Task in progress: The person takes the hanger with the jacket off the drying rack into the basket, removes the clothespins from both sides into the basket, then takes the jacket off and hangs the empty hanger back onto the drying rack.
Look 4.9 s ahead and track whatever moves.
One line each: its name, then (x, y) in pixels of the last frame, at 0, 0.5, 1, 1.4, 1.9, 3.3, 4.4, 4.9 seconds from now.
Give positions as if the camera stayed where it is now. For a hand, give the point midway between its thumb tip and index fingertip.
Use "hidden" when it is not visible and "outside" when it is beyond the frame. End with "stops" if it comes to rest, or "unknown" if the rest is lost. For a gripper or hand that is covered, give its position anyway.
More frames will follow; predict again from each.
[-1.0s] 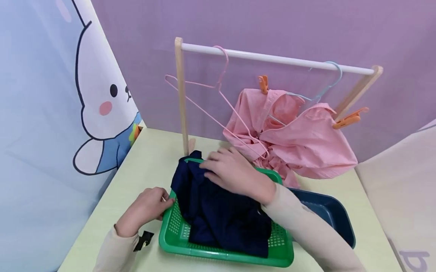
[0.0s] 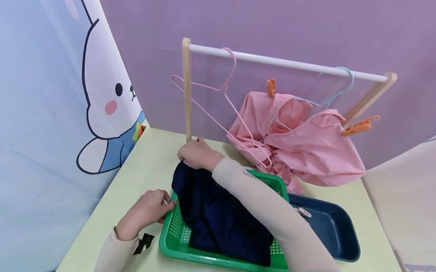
navy blue garment: (218, 217) (225, 220) (225, 219) (227, 219) (228, 217) stops
right hand: (185, 162) (204, 170) (235, 207) (243, 227) (243, 220) (240, 170) (257, 223) (263, 219)

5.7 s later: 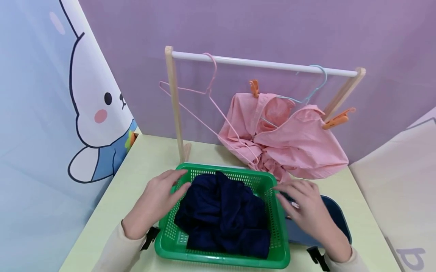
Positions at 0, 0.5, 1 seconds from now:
left hand: (188, 179) (230, 147) (255, 124)
right hand: (275, 194) (330, 155) (334, 139)

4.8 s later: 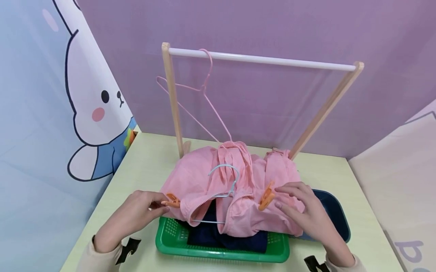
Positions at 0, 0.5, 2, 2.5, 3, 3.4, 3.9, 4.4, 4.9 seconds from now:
pink jacket: (238, 191) (236, 191) (237, 191) (237, 191) (237, 191) (244, 183) (241, 188) stops
light blue hanger: (229, 195) (229, 193) (228, 191) (228, 190) (227, 189) (229, 164) (229, 187) (228, 189) (232, 185)
orange clothespin: (267, 197) (266, 197) (322, 199) (312, 209) stops
orange clothespin: (172, 201) (172, 201) (172, 201) (172, 201) (172, 201) (172, 201) (171, 195) (170, 193) (173, 190)
right hand: (275, 200) (271, 193) (321, 202) (311, 193) (262, 187) (199, 197) (170, 196) (171, 194) (174, 192)

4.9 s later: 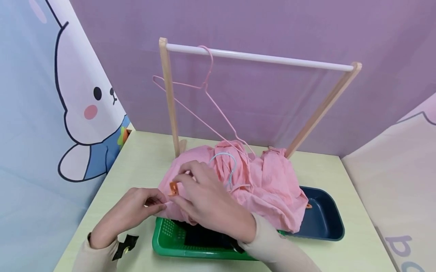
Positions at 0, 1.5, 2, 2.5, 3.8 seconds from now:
light blue hanger: (230, 184) (225, 188) (225, 188) (229, 189) (219, 184)
orange clothespin: (174, 188) (310, 196) (311, 199) (313, 204) (313, 204)
left hand: (165, 207) (164, 208) (165, 208) (168, 208) (193, 189)
right hand: (173, 191) (317, 196) (278, 204) (264, 207) (241, 193)

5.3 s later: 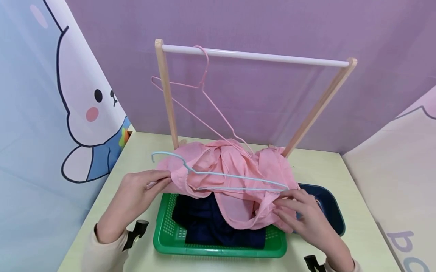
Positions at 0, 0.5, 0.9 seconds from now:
light blue hanger: (208, 178) (226, 176) (246, 175)
left hand: (170, 179) (193, 180) (214, 183)
right hand: (274, 209) (275, 187) (270, 175)

